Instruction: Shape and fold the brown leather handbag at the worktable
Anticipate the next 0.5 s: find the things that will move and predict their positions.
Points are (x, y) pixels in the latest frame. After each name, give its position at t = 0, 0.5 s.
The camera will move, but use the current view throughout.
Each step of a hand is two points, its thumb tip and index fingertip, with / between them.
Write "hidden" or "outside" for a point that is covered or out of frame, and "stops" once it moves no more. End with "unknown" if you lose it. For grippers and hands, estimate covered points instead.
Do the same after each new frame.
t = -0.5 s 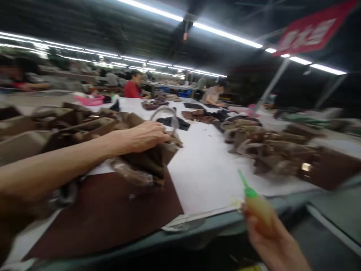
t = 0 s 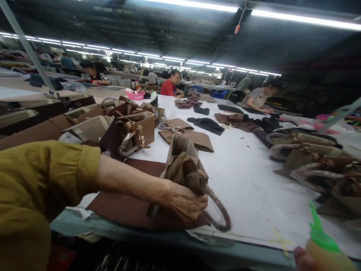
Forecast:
brown leather handbag with plastic-wrapped handles: (183, 177) (170, 183)
glue squeeze bottle with green nozzle: (280, 208) (233, 152)
left hand: (194, 209)/(189, 205) (153, 231)/(152, 227)

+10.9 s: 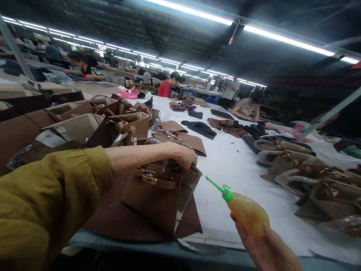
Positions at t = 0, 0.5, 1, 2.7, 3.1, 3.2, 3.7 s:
glue squeeze bottle with green nozzle: (245, 212) (239, 219) (230, 217) (230, 219) (235, 209) (232, 213) (229, 215)
right hand: (259, 217)/(247, 204) (266, 230)/(238, 209) (259, 228)/(233, 209) (238, 234)/(227, 210) (240, 222)/(235, 200) (239, 224)/(234, 203) (236, 226)/(230, 205)

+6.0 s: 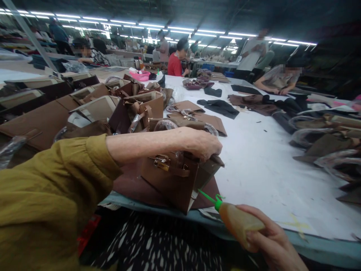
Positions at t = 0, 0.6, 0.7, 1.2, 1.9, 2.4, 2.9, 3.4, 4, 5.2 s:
brown leather handbag with plastic-wrapped handles: (178, 171) (176, 173) (178, 167) (177, 159) (176, 160) (171, 162) (167, 166) (161, 176) (160, 178) (158, 179)
glue squeeze bottle with green nozzle: (239, 224) (236, 227) (238, 223) (235, 204) (230, 203) (228, 212) (228, 208) (226, 213) (228, 220) (225, 213)
right hand: (246, 228)/(238, 210) (247, 227)/(236, 209) (249, 224)/(238, 206) (241, 204)/(237, 186) (235, 202)/(228, 190) (234, 210)/(226, 197) (232, 206)/(227, 194) (232, 209)/(222, 198) (236, 210)/(224, 207) (232, 208)/(225, 202)

